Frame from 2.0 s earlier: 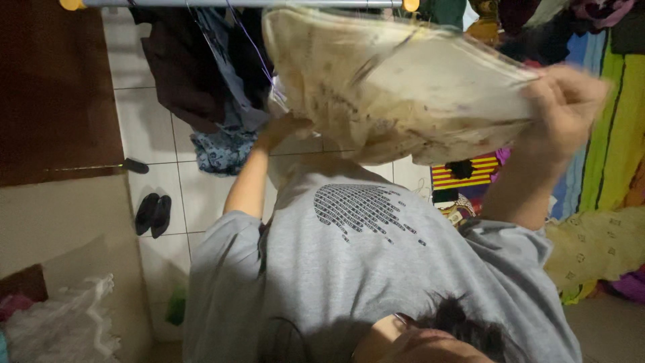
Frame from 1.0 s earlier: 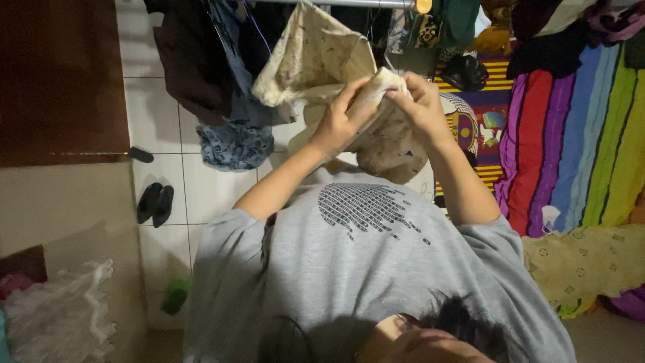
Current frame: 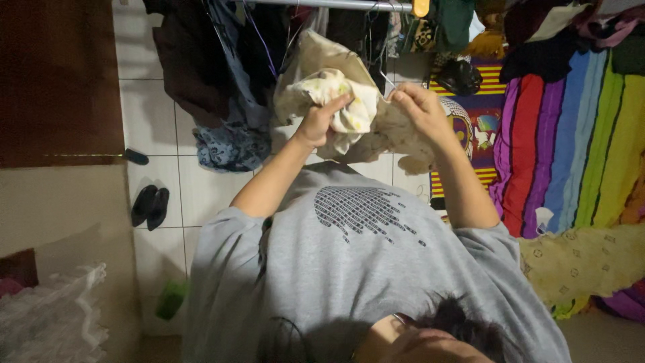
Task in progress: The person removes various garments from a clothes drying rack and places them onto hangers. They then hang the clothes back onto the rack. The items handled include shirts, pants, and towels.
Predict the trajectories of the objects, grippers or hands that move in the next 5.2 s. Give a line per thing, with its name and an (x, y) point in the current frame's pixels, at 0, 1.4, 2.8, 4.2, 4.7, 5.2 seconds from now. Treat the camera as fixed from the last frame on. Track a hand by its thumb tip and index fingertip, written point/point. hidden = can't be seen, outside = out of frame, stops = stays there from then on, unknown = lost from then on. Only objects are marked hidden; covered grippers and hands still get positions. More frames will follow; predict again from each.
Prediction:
cream patterned cloth: (338, 101) (357, 92) (345, 109) (325, 82) (313, 62) (322, 53)
left hand: (344, 98)/(352, 93) (358, 105)/(353, 90) (308, 104)/(308, 89) (314, 148)/(311, 129) (277, 156)/(274, 141) (276, 152)/(273, 136)
right hand: (396, 96)/(392, 99) (394, 103)/(388, 113) (394, 101)/(386, 101) (346, 74)/(340, 82) (337, 56)/(330, 63) (372, 61)/(377, 53)

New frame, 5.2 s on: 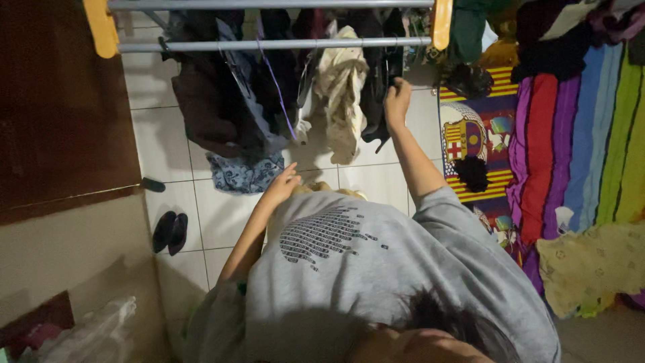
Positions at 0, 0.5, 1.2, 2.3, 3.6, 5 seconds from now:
small black garment: (379, 101) (379, 101) (408, 99) (391, 171) (461, 151) (473, 49)
left hand: (300, 177)/(296, 161) (301, 187)/(296, 172) (306, 187)/(300, 172) (370, 146)/(381, 135) (387, 134)/(401, 121) (355, 94)/(351, 81)
right hand: (389, 83)/(394, 75) (402, 78)/(402, 77) (421, 69)/(419, 66) (435, 183)/(431, 181) (572, 145)/(560, 151) outside

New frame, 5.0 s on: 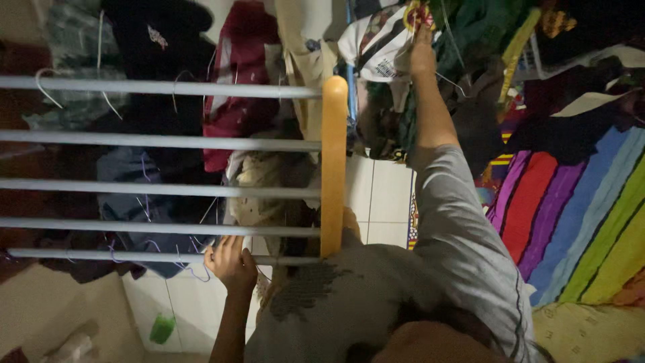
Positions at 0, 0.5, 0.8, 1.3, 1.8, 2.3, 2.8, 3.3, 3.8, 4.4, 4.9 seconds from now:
white printed shirt: (381, 45) (410, 50) (412, 101) (256, 357) outside outside outside outside (178, 357) outside (159, 362)
thin white wire hanger: (450, 50) (455, 71) (434, 146) outside outside outside outside (218, 311) (225, 287) (214, 326) (196, 336)
left hand: (243, 248)/(240, 231) (248, 244)/(245, 231) (249, 243)/(241, 227) (230, 303)/(244, 294) outside outside outside outside outside (115, 344)/(118, 333) (105, 320)/(113, 319)
right hand: (413, 40)/(417, 22) (451, 13)/(455, 8) (513, 59)/(516, 66) outside outside outside outside (200, 334)/(196, 315) (231, 327)/(236, 325) outside outside

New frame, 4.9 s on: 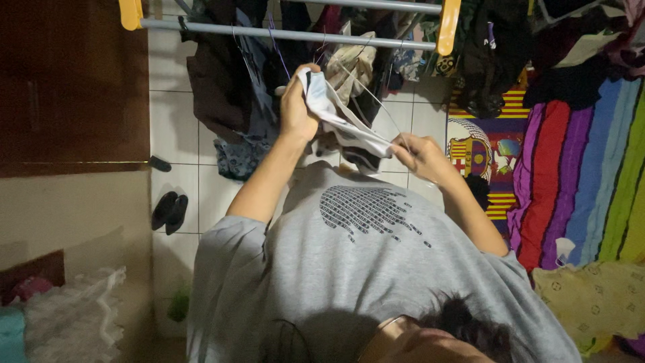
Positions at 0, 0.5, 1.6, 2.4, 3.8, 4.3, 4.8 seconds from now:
white printed shirt: (343, 123) (326, 110) (343, 127) (354, 133) (447, 136) (412, 102) (399, 106)
thin white wire hanger: (375, 106) (374, 122) (374, 81) (349, 145) (455, 92) (424, 82) (415, 75)
left hand: (303, 73)/(315, 68) (334, 98)/(347, 74) (320, 84)/(320, 77) (320, 152)/(321, 148) (335, 163)/(337, 159) (317, 162)/(318, 158) (305, 150)/(307, 145)
right hand: (395, 147)/(392, 149) (395, 143)/(393, 146) (393, 142)/(397, 138) (437, 113)/(443, 107) (469, 126)/(470, 121) (420, 110)/(418, 110) (409, 102)/(408, 104)

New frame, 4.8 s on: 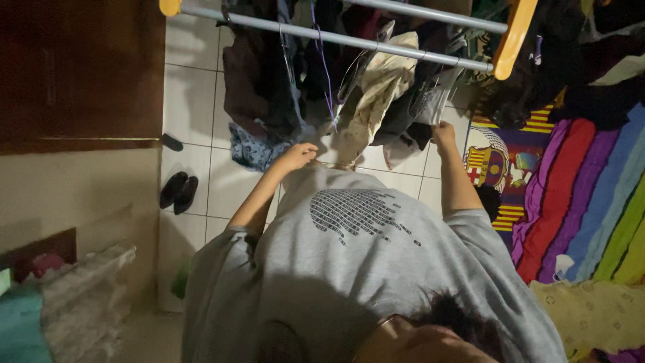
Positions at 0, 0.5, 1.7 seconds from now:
white printed shirt: (418, 121) (430, 109) hidden
left hand: (318, 153)/(320, 148) (327, 113)/(330, 104) (349, 83)/(348, 77)
right hand: (429, 118)/(428, 119) (455, 52)/(448, 59) outside

